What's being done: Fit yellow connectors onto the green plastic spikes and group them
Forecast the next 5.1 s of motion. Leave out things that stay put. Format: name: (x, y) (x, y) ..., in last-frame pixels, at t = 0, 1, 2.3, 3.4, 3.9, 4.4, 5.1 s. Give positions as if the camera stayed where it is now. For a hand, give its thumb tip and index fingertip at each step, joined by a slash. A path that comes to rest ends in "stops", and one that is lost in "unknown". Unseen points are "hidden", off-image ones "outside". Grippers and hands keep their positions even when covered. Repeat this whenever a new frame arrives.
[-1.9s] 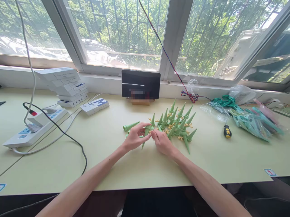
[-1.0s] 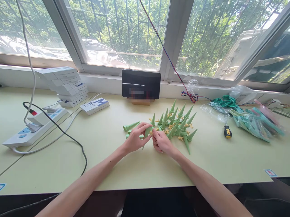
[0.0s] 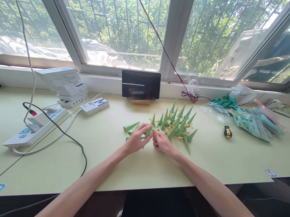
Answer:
green plastic spike: (147, 134) (147, 134) (151, 131) (152, 133) (156, 136) (156, 136) (152, 137)
small yellow connector: (152, 133) (152, 133) (148, 126) hidden hidden hidden hidden
left hand: (151, 135)/(155, 128) (151, 135)/(155, 128) (146, 127)/(146, 129) (141, 128)/(147, 127) (152, 137)/(158, 131) (148, 133)/(152, 131) (148, 133)/(149, 128)
right hand: (151, 129)/(158, 140) (153, 127)/(159, 139) (151, 134)/(152, 132) (153, 134)/(152, 136) (156, 111)/(158, 117) (154, 115)/(157, 120) (151, 128)/(155, 133)

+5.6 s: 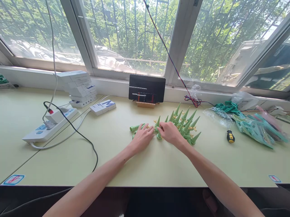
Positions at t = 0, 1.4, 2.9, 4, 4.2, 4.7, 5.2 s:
green plastic spike: (135, 128) (136, 125) (137, 120) (136, 121) (138, 120) stops
left hand: (153, 134)/(156, 132) (140, 124)/(140, 126) (136, 121)/(136, 120) (136, 122)/(136, 121) (136, 120)/(136, 121) (138, 119)/(136, 118) (136, 115)/(135, 115)
right hand: (159, 128)/(161, 132) (145, 136)/(143, 136) (142, 138)/(141, 139) (142, 139)/(141, 139) (143, 139)/(141, 139) stops

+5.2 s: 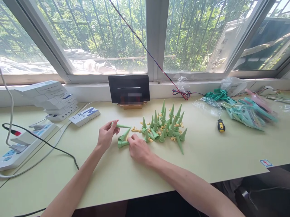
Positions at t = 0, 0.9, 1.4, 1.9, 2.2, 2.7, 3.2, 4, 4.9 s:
green plastic spike: (120, 126) (115, 131) (116, 131) stops
left hand: (117, 121)/(119, 121) (116, 120)/(119, 123) (119, 122)/(120, 123) (117, 121)/(120, 124) stops
right hand: (132, 145)/(129, 145) (130, 144)/(127, 144) (130, 142)/(127, 140) (127, 142)/(124, 141) (124, 148)/(125, 143) (126, 140)/(129, 142) (128, 139)/(129, 139) (134, 141)/(132, 145) (131, 139)/(129, 140)

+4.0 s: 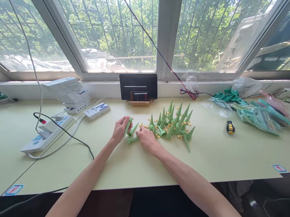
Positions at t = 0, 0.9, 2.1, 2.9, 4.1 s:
green plastic spike: (128, 126) (127, 125) (133, 129) (140, 127) (143, 129)
green plastic spike: (132, 140) (132, 140) (131, 143) (153, 139) (155, 138)
left hand: (130, 117)/(132, 121) (129, 116)/(131, 119) (136, 120)/(137, 124) (137, 117)/(139, 122) (152, 132)/(147, 132)
right hand: (142, 136)/(139, 139) (138, 133)/(136, 134) (135, 140)/(135, 141) (157, 141)/(159, 144) (199, 101)/(201, 103)

